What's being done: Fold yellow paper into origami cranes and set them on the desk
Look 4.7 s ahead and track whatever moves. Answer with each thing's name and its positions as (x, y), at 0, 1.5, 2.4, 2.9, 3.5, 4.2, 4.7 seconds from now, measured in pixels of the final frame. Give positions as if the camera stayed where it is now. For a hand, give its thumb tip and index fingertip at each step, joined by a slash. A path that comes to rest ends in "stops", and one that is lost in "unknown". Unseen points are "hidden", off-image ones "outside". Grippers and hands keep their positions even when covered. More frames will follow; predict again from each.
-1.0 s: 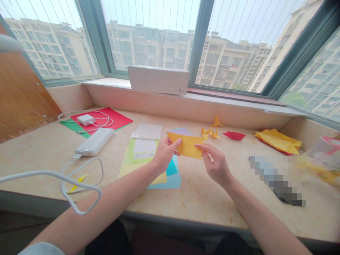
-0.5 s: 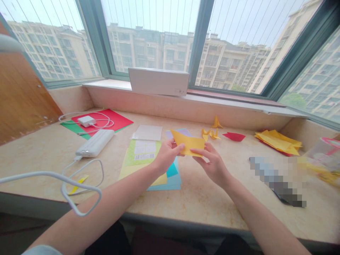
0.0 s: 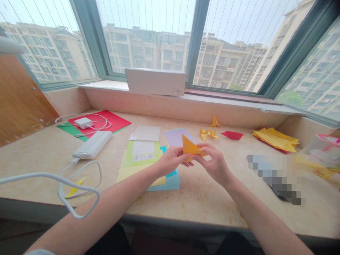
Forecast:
yellow origami paper: (190, 147) (197, 141) (191, 142) (190, 140) stops
left hand: (195, 155)/(196, 154) (196, 154)/(201, 150) (194, 152)/(199, 152) (194, 151)/(198, 149) (193, 150)/(198, 149) (191, 149)/(196, 149) (190, 148)/(194, 150)
right hand: (194, 155)/(195, 155) (202, 145)/(201, 146) (205, 145)/(206, 134) (208, 143)/(208, 138) (210, 142)/(214, 144) (209, 141)/(207, 143) (212, 138)/(201, 141)

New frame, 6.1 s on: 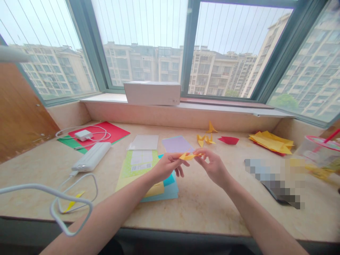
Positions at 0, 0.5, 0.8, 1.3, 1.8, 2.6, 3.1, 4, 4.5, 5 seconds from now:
yellow origami paper: (188, 157) (188, 160) (190, 159) (192, 160) (194, 169) (194, 171) (190, 157) (186, 161) (185, 163) (186, 164)
left hand: (186, 160)/(190, 158) (185, 157)/(186, 149) (186, 157)/(185, 161) (187, 160)/(187, 165) (188, 162)/(185, 171) (188, 164)/(179, 174) (184, 155)/(182, 153) (190, 158)/(189, 152) (190, 161)/(188, 150) (191, 162)/(192, 154)
right hand: (195, 158)/(193, 156) (199, 153)/(197, 144) (191, 158)/(188, 157) (193, 158)/(190, 159) (196, 155)/(190, 155) (199, 151)/(194, 156) (191, 158)/(186, 158) (189, 163)/(185, 152) (187, 166)/(180, 161) (187, 167)/(180, 161)

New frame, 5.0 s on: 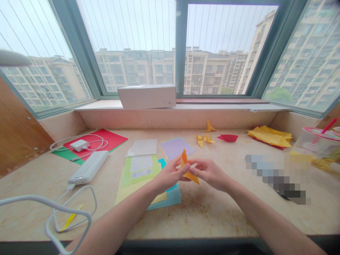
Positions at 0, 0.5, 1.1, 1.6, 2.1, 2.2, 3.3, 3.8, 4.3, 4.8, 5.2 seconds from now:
yellow origami paper: (187, 167) (186, 165) (191, 168) (194, 167) (197, 169) (199, 168) (191, 167) (192, 168) (193, 168) (193, 164) (195, 173)
left hand: (192, 164)/(192, 156) (194, 169)/(193, 157) (191, 170)/(193, 153) (193, 178)/(196, 156) (193, 174)/(197, 156) (191, 173)/(196, 157) (188, 162)/(187, 161) (187, 162)/(187, 165) (188, 162)/(189, 163) (190, 164)/(191, 161) (191, 168)/(192, 173)
right hand: (189, 170)/(181, 164) (193, 170)/(186, 165) (194, 162)/(189, 158) (191, 166)/(192, 161) (197, 164)/(196, 161) (197, 164)/(196, 160) (195, 163)/(194, 158) (198, 158)/(196, 162) (197, 157)/(195, 159) (199, 153)/(196, 157) (193, 160)/(192, 163)

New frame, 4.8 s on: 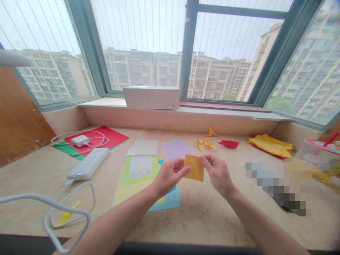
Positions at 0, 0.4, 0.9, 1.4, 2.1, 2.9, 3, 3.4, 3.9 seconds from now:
yellow origami paper: (194, 168) (195, 177) (195, 177) (190, 175) (190, 174) (191, 166) (192, 166) (193, 165) (192, 169)
left hand: (191, 167)/(192, 165) (192, 172)/(192, 177) (192, 168)/(190, 178) (194, 171)/(192, 178) (194, 171)/(192, 186) (188, 163)/(186, 176) (188, 164)/(187, 179) stops
right hand: (200, 157)/(197, 160) (194, 164)/(193, 167) (197, 159)/(194, 163) (192, 166)/(190, 171) (194, 166)/(192, 169) (197, 162)/(193, 165) (197, 161)/(195, 166) (200, 159)/(198, 163) (200, 159)/(195, 164)

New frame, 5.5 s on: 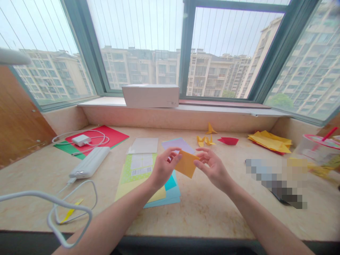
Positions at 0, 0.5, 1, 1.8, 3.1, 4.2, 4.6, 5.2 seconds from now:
yellow origami paper: (187, 164) (182, 168) (189, 173) (189, 176) (187, 176) (186, 171) (186, 172) (187, 174)
left hand: (181, 155)/(181, 151) (178, 160)/(181, 154) (180, 178)/(182, 184) (173, 187)/(188, 189) (173, 189)/(188, 189) (170, 184)/(190, 184) (172, 183)/(190, 183) (172, 185)/(189, 181)
right hand: (195, 162)/(196, 151) (192, 176)/(184, 172) (197, 182)/(196, 186) (201, 181)/(197, 183) (199, 178)/(194, 179) (195, 172)/(194, 173) (194, 174)/(195, 176) (192, 171)/(193, 176)

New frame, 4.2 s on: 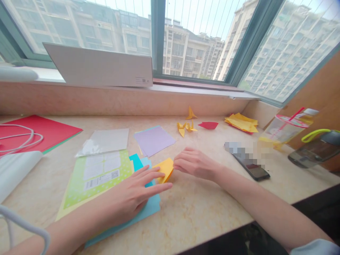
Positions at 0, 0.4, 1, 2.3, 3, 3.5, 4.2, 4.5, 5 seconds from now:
left hand: (145, 191)/(171, 187) (147, 190)/(170, 185) (147, 193)/(169, 183) (151, 196)/(169, 193) stops
right hand: (176, 169)/(175, 170) (175, 171)/(176, 174) (172, 168)/(174, 174) (169, 169)/(169, 171) (169, 168)/(166, 167) (170, 166)/(166, 165) (183, 158)/(171, 165) (179, 171)/(168, 176) (182, 171)/(172, 176)

